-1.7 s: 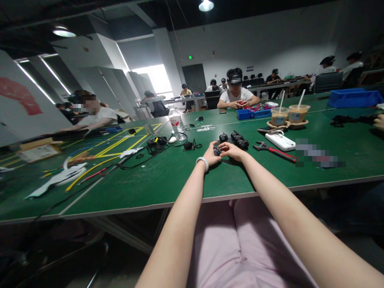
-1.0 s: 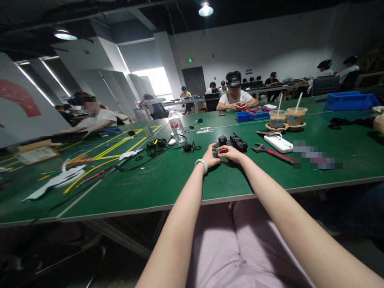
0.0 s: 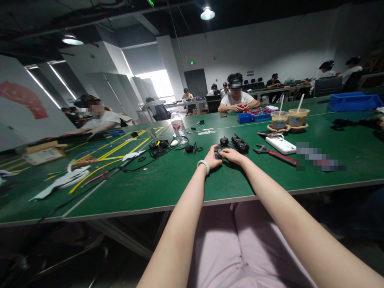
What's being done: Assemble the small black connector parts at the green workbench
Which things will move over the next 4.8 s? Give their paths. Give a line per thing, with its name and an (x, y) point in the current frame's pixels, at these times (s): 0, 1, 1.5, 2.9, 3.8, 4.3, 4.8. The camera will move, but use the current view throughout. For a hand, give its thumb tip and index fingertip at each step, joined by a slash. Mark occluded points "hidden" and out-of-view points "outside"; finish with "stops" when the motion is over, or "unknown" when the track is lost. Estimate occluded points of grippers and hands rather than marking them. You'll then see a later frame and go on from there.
right hand: (220, 153)/(220, 155) (221, 153)/(220, 155) (223, 159)/(220, 149) (220, 156)/(218, 153) (222, 159)/(219, 151) stops

